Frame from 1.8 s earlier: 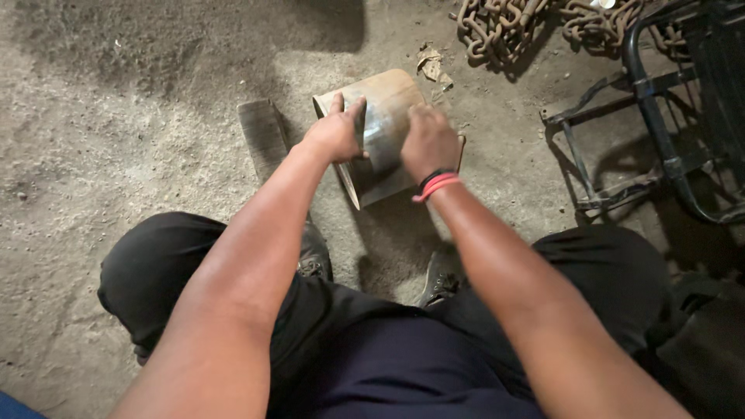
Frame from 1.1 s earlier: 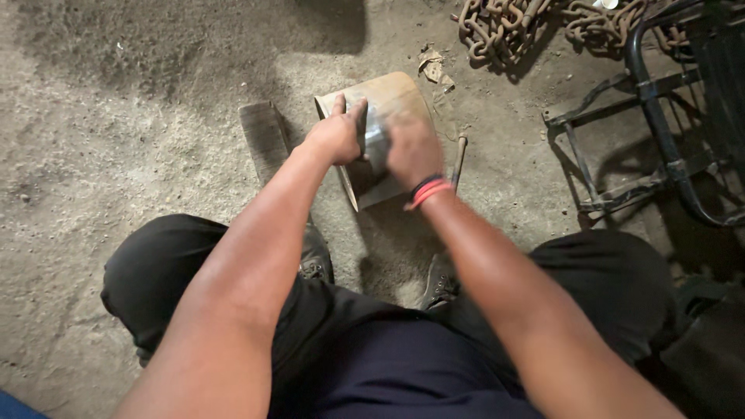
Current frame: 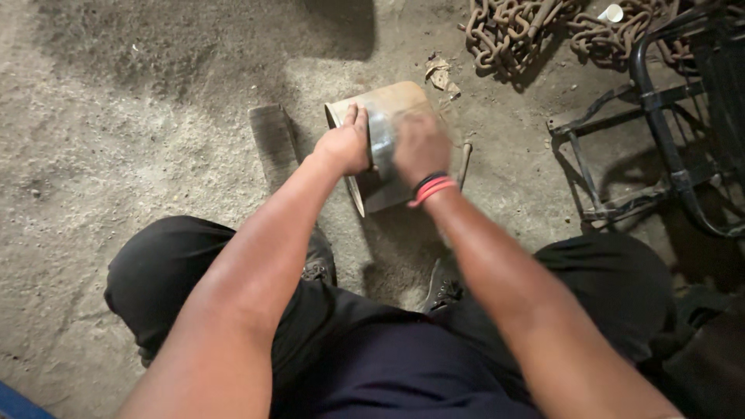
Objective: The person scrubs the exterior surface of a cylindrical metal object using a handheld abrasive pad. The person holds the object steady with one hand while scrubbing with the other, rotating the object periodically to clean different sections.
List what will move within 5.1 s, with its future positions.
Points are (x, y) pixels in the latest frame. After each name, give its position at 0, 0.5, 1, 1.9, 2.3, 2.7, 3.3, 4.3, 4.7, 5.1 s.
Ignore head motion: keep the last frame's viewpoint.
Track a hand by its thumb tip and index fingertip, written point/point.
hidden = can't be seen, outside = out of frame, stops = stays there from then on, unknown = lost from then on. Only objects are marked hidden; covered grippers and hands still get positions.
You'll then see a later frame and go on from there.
left hand: (364, 158)/(357, 105) (361, 151)/(355, 102) (365, 152)/(355, 98) (357, 153)/(367, 101) stops
right hand: (401, 131)/(397, 120) (390, 137)/(387, 121) (386, 145)/(382, 132) (386, 148)/(382, 131) (393, 143)/(389, 133) (401, 137)/(397, 125) (380, 153)/(376, 135) (406, 144)/(401, 129) (391, 155)/(384, 138) (394, 151)/(388, 136)

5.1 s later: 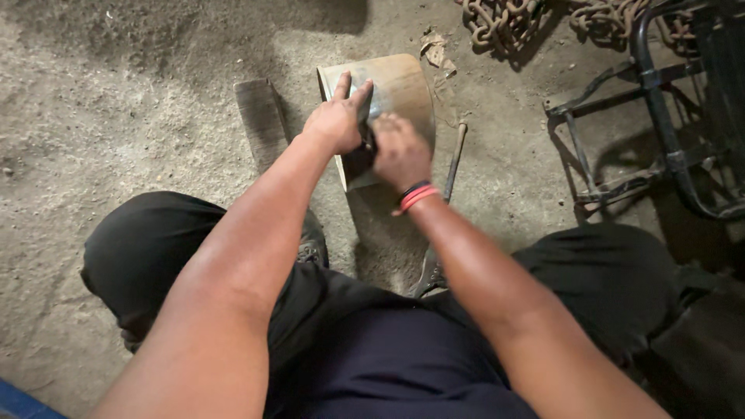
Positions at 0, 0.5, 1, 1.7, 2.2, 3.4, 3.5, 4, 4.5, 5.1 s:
small abrasive pad: (402, 114) (399, 115) (414, 108) (425, 93) (420, 93) (427, 99) (428, 99) (426, 100) (445, 104) (450, 92)
left hand: (355, 140)/(369, 79) (357, 142)/(368, 81) (364, 150)/(369, 84) (367, 145)/(365, 76) (369, 137)/(361, 79) (350, 108)/(319, 74) (343, 99)/(316, 93) (361, 111)/(321, 78) (377, 109)/(350, 73) (381, 109)/(356, 75)
right hand: (392, 132)/(385, 115) (400, 129)/(394, 111) (412, 123)/(406, 105) (421, 110)/(424, 90) (418, 110)/(420, 92) (423, 112)/(424, 97) (424, 111)/(425, 94) (422, 118)/(425, 99) (440, 108)/(446, 98) (445, 97)/(450, 92)

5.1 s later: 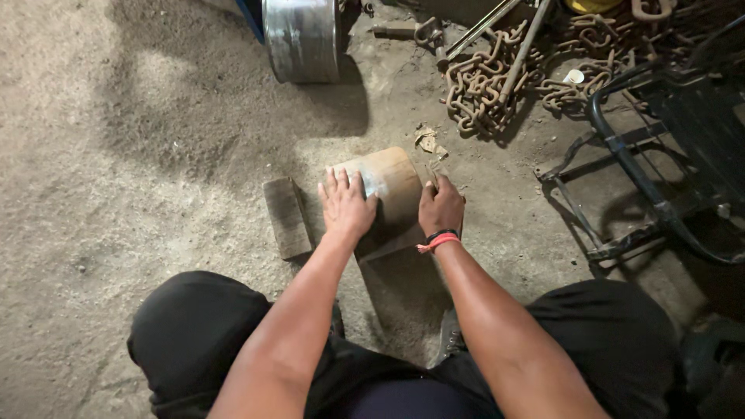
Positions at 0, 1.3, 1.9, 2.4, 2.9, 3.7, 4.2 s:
small abrasive pad: (433, 177) (420, 183) (420, 179) (407, 182) (404, 183) (396, 190) hidden
left hand: (376, 195)/(354, 170) (351, 192)/(344, 181) (349, 192)/(342, 180) (373, 197)/(356, 170) (391, 207)/(387, 168) (387, 175)/(378, 174) (428, 198)/(418, 193)
right hand: (429, 181)/(434, 177) (422, 186)/(427, 184) (419, 182)/(425, 182) (403, 197)/(403, 179) (404, 198)/(403, 179) (393, 211)/(389, 190) (372, 227)/(374, 206)

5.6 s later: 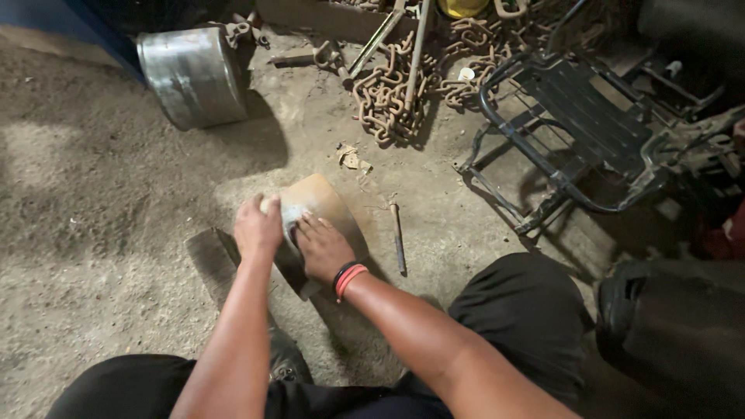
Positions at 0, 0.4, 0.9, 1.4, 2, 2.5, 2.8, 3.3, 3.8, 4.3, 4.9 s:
rusty metal cylinder: (312, 233) (306, 228) (305, 223) (302, 220) stops
left hand: (276, 198)/(263, 197) (264, 214)/(254, 223) (266, 207)/(249, 217) (265, 200)/(251, 208) (264, 200)/(253, 211) (264, 200)/(254, 210) (257, 199)/(254, 209) (254, 200)/(256, 208) (255, 200)/(260, 210) stops
right hand: (305, 249)/(296, 227) (301, 240)/(294, 222) (314, 210)/(309, 192) (316, 203)/(313, 187) (309, 213)/(304, 192) (309, 206)/(307, 187) (292, 218)/(289, 203) (295, 217)/(292, 198) (300, 210)/(299, 199) (307, 205)/(304, 190) (305, 204)/(300, 189)

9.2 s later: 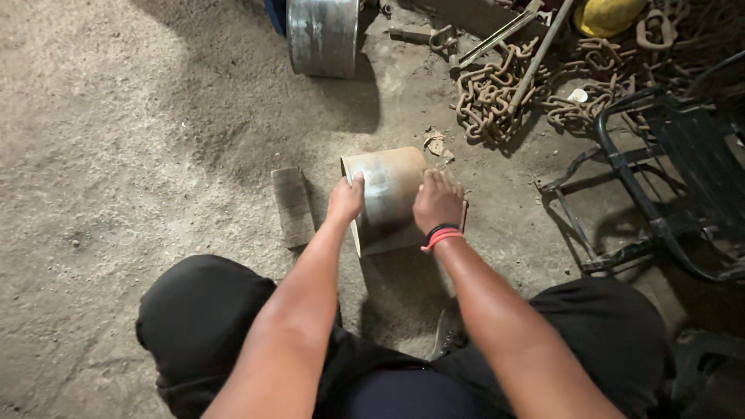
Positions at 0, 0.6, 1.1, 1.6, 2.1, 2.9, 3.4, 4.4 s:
small abrasive pad: (430, 176) (414, 183) (414, 183) (415, 184) (420, 181) (406, 186) (410, 183) (414, 178)
right hand: (417, 188)/(421, 175) (404, 198)/(404, 182) (401, 198)/(403, 181) (402, 197)/(404, 181) (407, 195)/(411, 182) (394, 202)/(394, 188) (397, 199)/(398, 184) (405, 192)/(404, 182)

